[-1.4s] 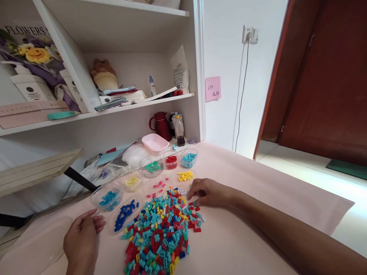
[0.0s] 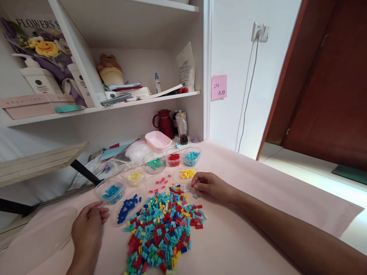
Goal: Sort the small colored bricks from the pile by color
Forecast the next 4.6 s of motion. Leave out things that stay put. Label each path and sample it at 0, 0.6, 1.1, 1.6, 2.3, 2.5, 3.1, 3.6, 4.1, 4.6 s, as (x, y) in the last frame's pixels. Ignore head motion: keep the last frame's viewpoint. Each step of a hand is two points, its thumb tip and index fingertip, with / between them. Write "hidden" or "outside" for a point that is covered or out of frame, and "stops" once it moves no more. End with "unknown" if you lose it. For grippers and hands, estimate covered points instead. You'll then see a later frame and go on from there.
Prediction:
right hand: (194, 187)/(194, 188) (199, 196)/(196, 197) (196, 197)/(195, 198) (196, 201)/(195, 200) (199, 201)/(190, 197) (199, 199)/(190, 198) (206, 210)/(196, 206) (202, 203)/(197, 205) (200, 204)/(198, 203) (200, 201)/(194, 202)

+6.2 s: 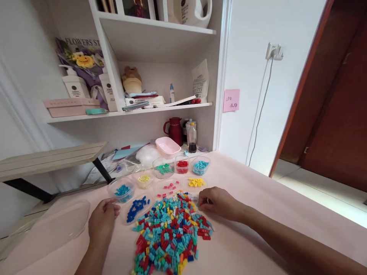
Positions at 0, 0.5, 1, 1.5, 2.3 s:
small light blue brick: (200, 202) (183, 154) hidden hidden hidden
right hand: (204, 208)/(203, 208) (188, 156)/(184, 154) (199, 189)/(197, 192) (223, 242)/(201, 217) (204, 205)/(198, 208)

